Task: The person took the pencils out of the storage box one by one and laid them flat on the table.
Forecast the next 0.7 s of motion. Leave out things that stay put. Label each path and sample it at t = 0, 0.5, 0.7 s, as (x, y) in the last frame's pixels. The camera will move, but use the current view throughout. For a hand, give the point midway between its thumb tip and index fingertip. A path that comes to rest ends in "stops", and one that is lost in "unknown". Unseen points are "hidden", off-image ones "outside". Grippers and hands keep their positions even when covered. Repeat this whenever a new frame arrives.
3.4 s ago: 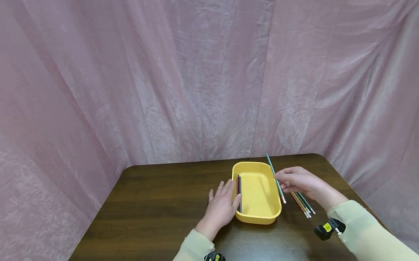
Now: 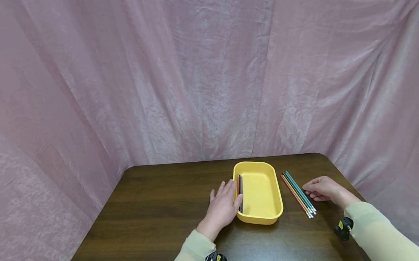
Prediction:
right hand: (300, 188) (295, 182) (292, 181)

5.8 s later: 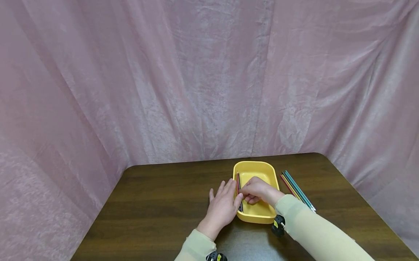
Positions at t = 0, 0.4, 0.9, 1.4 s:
black pencil: hidden (244, 192) (247, 189) (253, 182)

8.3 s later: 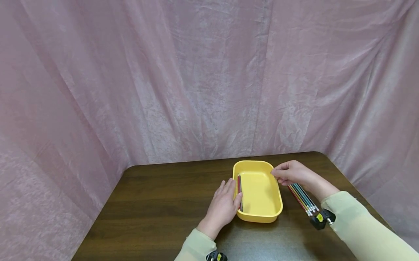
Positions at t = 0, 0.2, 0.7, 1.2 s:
right hand: (269, 175) (262, 177) (252, 180) (247, 184)

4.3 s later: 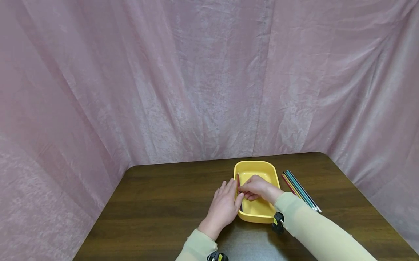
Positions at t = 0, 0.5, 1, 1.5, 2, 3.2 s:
dark blue pencil: (240, 192) (240, 192) (240, 192) (240, 192) (241, 191) (258, 181)
red pencil: (239, 191) (239, 190) (239, 190) (240, 190) (239, 189) (254, 195)
right hand: (237, 191) (236, 191) (236, 191) (236, 191) (237, 190) (250, 175)

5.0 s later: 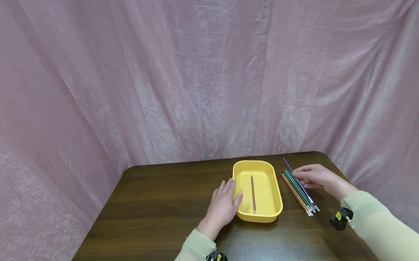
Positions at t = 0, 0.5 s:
dark blue pencil: (299, 182) (307, 184)
right hand: (290, 174) (298, 178)

